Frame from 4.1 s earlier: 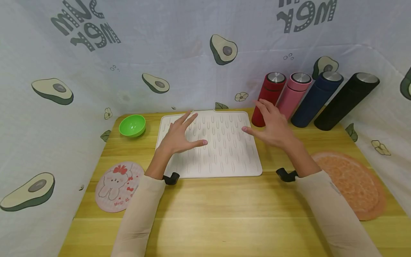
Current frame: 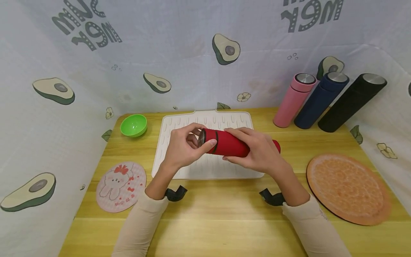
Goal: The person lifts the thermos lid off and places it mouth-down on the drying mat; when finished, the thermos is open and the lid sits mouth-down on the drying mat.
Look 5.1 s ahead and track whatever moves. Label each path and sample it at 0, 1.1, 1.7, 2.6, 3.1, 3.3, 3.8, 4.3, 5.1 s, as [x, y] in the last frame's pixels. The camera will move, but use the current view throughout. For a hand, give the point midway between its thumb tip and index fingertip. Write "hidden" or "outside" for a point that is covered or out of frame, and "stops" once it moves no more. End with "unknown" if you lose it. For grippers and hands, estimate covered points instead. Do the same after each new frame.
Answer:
red thermos body: [239, 145] [241, 145] [243, 143] [244, 143] [244, 144] [244, 143] [242, 141] [265, 119] [269, 103]
red thermos lid: [207, 140] [211, 140] [214, 139] [215, 138] [215, 141] [215, 141] [208, 134] [197, 129] [167, 143]
left hand: [218, 136] [219, 139] [221, 141] [220, 134] [224, 143] [224, 142] [217, 133] [205, 129] [174, 143]
right hand: [233, 146] [236, 147] [240, 145] [241, 144] [241, 145] [241, 146] [242, 142] [267, 117] [281, 93]

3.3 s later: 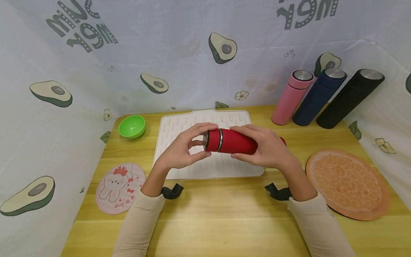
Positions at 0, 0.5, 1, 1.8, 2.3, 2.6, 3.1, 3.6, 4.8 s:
red thermos body: [241, 142] [239, 140] [261, 118] [266, 102] stops
red thermos lid: [213, 140] [203, 133] [192, 130] [164, 144] stops
pink thermos body: [289, 102] [289, 102] [289, 102] [289, 102] [289, 102] [289, 102] [289, 102] [289, 102] [283, 121]
pink thermos lid: [301, 79] [301, 79] [301, 79] [301, 79] [301, 79] [301, 79] [301, 79] [301, 79] [288, 94]
left hand: [222, 141] [215, 132] [202, 129] [173, 143] [174, 142] [174, 140] [175, 139] [186, 132] [212, 138]
right hand: [239, 145] [240, 141] [264, 115] [278, 91] [279, 91] [281, 93] [300, 100] [305, 94] [294, 105]

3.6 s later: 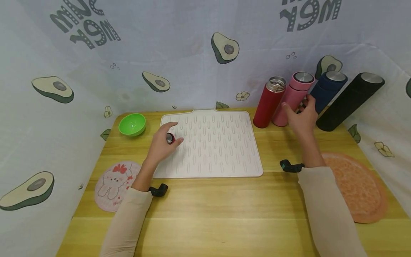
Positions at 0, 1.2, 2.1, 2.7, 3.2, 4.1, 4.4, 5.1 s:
pink thermos body: [289, 101] [286, 120] [250, 131] [242, 144] stops
pink thermos lid: [302, 80] [289, 95] [233, 121] [218, 140] [217, 142] [214, 139] [211, 141] [215, 139]
left hand: [187, 131] [213, 138] [227, 134] [233, 142] [230, 144] [225, 139] [219, 138] [222, 141]
right hand: [306, 96] [295, 107] [251, 132] [240, 146] stops

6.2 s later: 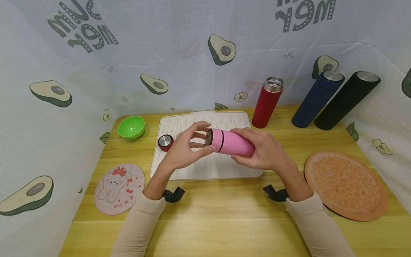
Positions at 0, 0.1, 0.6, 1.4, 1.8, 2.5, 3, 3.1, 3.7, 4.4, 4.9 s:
pink thermos body: [239, 145] [240, 145] [240, 145] [241, 145] [243, 145] [242, 145] [243, 146] [242, 146] [242, 142] [272, 118] [295, 102]
pink thermos lid: [215, 140] [215, 140] [215, 141] [215, 141] [217, 142] [217, 140] [216, 143] [215, 143] [210, 138] [202, 133] [191, 137]
left hand: [221, 138] [223, 139] [224, 142] [222, 138] [224, 143] [223, 137] [224, 144] [224, 144] [219, 137] [210, 133] [199, 136]
right hand: [240, 146] [240, 145] [240, 146] [240, 146] [242, 146] [241, 147] [242, 147] [241, 147] [243, 144] [277, 111] [308, 93]

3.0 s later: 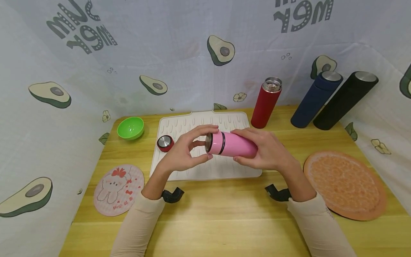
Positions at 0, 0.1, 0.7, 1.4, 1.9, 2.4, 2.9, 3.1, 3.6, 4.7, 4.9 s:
pink thermos body: [241, 146] [241, 146] [241, 142] [269, 118] [292, 101] [290, 99] [285, 100] stops
pink thermos lid: [215, 143] [213, 143] [208, 137] [201, 133] [190, 137] [188, 140] [187, 141] stops
left hand: [223, 145] [223, 144] [218, 137] [209, 133] [198, 136] [195, 139] [195, 140] [195, 141] [196, 140] [205, 141] [208, 142]
right hand: [241, 147] [240, 147] [242, 145] [276, 111] [307, 93] [304, 89] [301, 91] [301, 92] [308, 96] [332, 91] [330, 92]

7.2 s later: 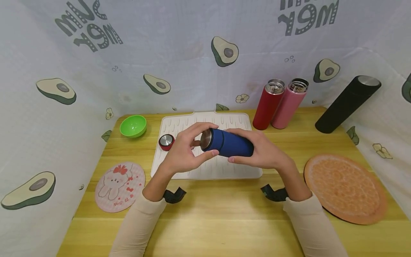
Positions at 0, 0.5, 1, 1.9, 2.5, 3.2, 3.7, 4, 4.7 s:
blue thermos body: [238, 146] [236, 142] [239, 141] [240, 143] [241, 141] [241, 140] [241, 142] [240, 141] [241, 137]
left hand: [225, 141] [221, 134] [219, 130] [219, 138] [220, 139] [218, 135] [220, 141] [220, 140] [223, 136]
right hand: [235, 146] [234, 144] [234, 142] [237, 144] [238, 142] [239, 141] [239, 143] [239, 143] [239, 138]

